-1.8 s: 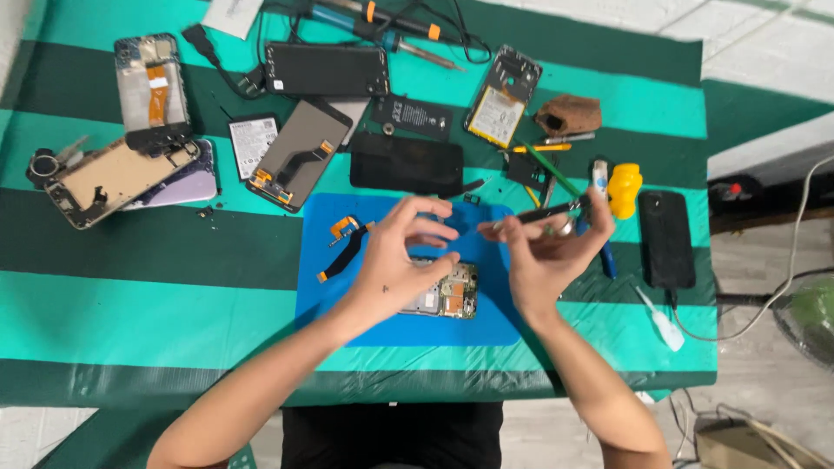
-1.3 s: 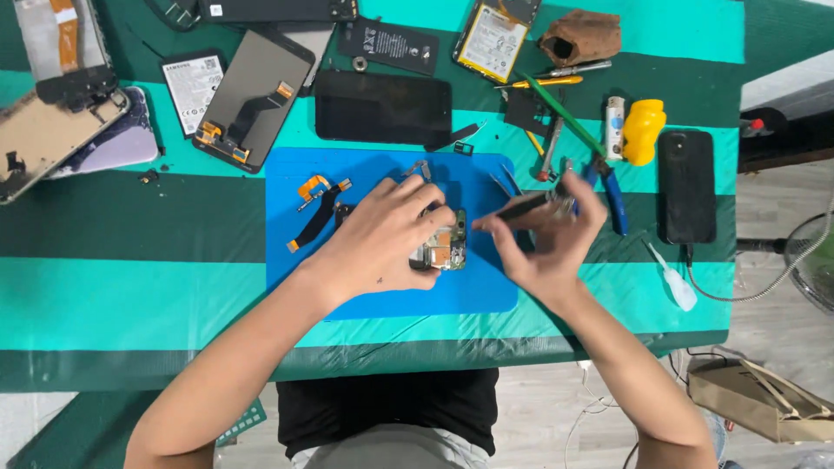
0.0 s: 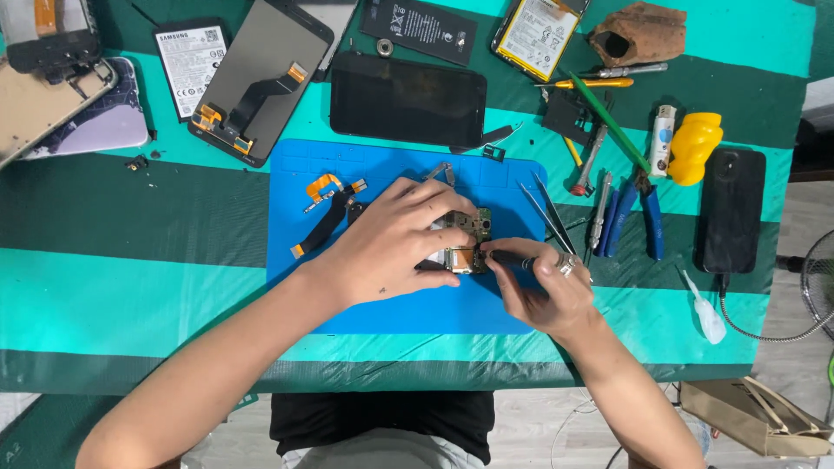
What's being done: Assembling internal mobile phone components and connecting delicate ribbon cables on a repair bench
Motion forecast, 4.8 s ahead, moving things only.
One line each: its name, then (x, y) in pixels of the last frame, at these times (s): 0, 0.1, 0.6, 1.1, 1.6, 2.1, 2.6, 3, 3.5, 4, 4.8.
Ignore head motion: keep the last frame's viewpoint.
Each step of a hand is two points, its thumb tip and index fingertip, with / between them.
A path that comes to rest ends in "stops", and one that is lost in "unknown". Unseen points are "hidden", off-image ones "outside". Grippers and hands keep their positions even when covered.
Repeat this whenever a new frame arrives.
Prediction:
black precision screwdriver: (517, 261) (515, 261) (544, 240) (546, 237) (548, 206) (552, 208) (558, 213) (560, 220) (564, 222) (562, 221) (530, 266)
left hand: (458, 278)/(462, 246) (459, 280)/(462, 248) (476, 259)/(472, 253) (475, 253)/(472, 256) (487, 253)/(491, 262) (494, 252)/(490, 267) (491, 249)/(487, 267) (490, 249)/(487, 267) (490, 249)/(486, 270) (486, 249)/(485, 271) (478, 255)/(476, 261)
right hand: (491, 266)/(535, 250) (489, 266)/(532, 250) (510, 254)/(599, 210) (513, 250)/(605, 206) (529, 226)/(600, 162) (532, 226)/(608, 167) (530, 231)/(618, 175) (529, 234)/(635, 185) (526, 236)/(624, 192) (523, 231)/(619, 188) (491, 263)/(550, 254)

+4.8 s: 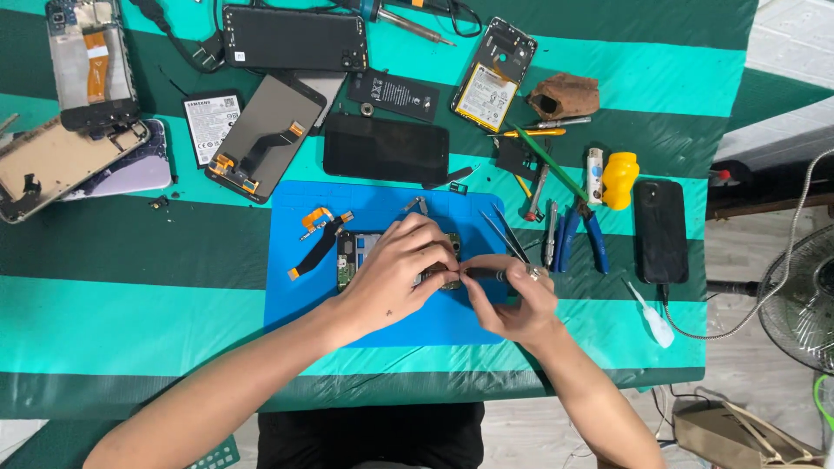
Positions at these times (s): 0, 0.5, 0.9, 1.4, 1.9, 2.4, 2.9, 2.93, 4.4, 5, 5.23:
black precision screwdriver: (491, 274) (483, 269) (479, 265) (474, 265) stops
left hand: (450, 270)/(448, 275) (436, 271)/(446, 275) (434, 273)/(442, 277) (433, 274)/(440, 275) (436, 280)/(435, 273) (432, 294)/(440, 256) stops
right hand: (461, 276)/(503, 259) (463, 274)/(483, 256) (459, 273)/(479, 249) (456, 273)/(477, 251) (457, 274)/(470, 257) (454, 281)/(474, 263) (458, 275)/(470, 259) (457, 275)/(470, 260) (460, 276)/(475, 256) (460, 275)/(475, 251) (460, 279)/(476, 259)

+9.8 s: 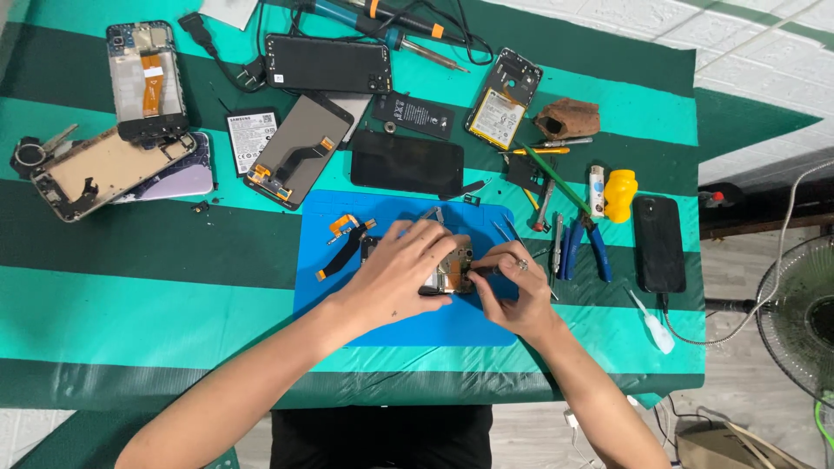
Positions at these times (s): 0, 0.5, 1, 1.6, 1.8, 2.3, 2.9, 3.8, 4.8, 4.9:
black precision screwdriver: (489, 270) (530, 261) (532, 254) (547, 245) (544, 244) (500, 258) (502, 263) (499, 273) (511, 217) (511, 212)
opened phone with exposed circuit board: (416, 264) (414, 266) (417, 237) (426, 257) (414, 283) (417, 276) (419, 270) (412, 269) stops
left hand: (451, 301)/(458, 246) (433, 299)/(435, 238) (441, 267)/(419, 203) (437, 294)/(438, 218) (423, 320)/(438, 260) (428, 310)/(442, 254) (435, 302)/(448, 247) (425, 301)/(441, 246) (361, 200)/(388, 172) (358, 201)/(382, 184)
right hand: (474, 271)/(499, 254) (506, 251)/(526, 232) (522, 252)/(530, 224) (538, 243)/(564, 211) (534, 246)/(539, 218) (497, 262)/(489, 232) (492, 257)/(489, 233) (504, 233)/(508, 233) (509, 216)/(515, 185) (507, 216)/(505, 189)

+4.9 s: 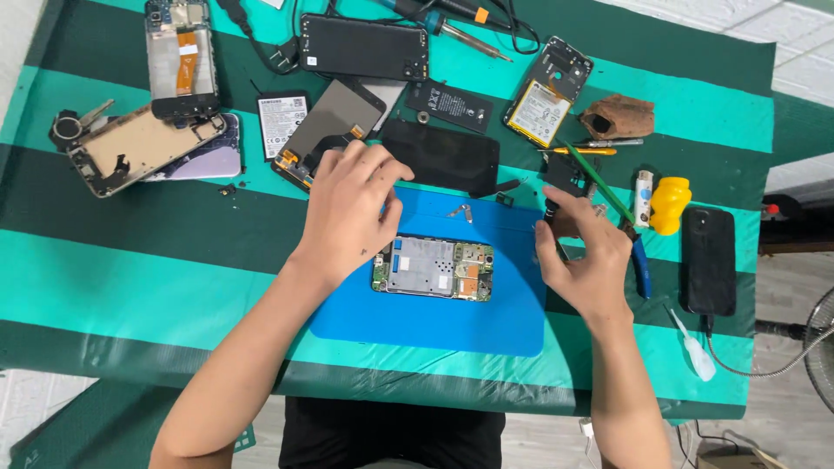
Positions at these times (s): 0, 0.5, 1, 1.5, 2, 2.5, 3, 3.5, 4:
black precision screwdriver: (549, 216) (530, 286) (523, 290) (524, 293) (450, 173) (392, 159) (425, 165) (562, 234) (555, 247)
left hand: (386, 193)/(412, 176) (434, 307)/(449, 244) (434, 315)/(452, 244) (338, 140)/(351, 140) (355, 159)/(365, 153) (321, 131)/(327, 132) (336, 147)/(352, 140) (476, 276)/(493, 259) (492, 284)/(502, 269)
right hand: (544, 220)/(544, 191) (531, 279)/(518, 239) (548, 256)/(555, 238) (514, 289)/(516, 256) (445, 167)/(466, 127) (393, 164)/(384, 134) (425, 163)/(442, 123) (576, 236)/(614, 209) (570, 248)/(609, 223)

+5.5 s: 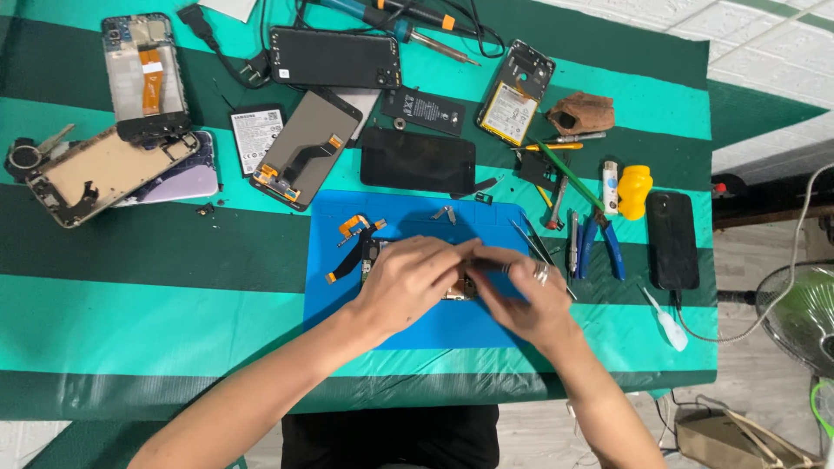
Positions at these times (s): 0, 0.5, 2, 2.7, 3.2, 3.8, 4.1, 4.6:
black precision screwdriver: (493, 264) (513, 236) (500, 241) stops
left hand: (459, 261)/(477, 250) (453, 253)/(493, 214) (446, 257)/(491, 218) (441, 258)/(490, 220) (429, 236)/(455, 202) (427, 226)/(445, 205) (448, 245)/(458, 241) (471, 307)/(480, 231)
right hand: (469, 275)/(501, 256) (500, 248)/(546, 215) (484, 248)/(516, 217) (483, 248)/(506, 226) (488, 245)/(506, 231) (489, 245)/(511, 226) (488, 247)/(513, 226) (482, 246)/(511, 225)

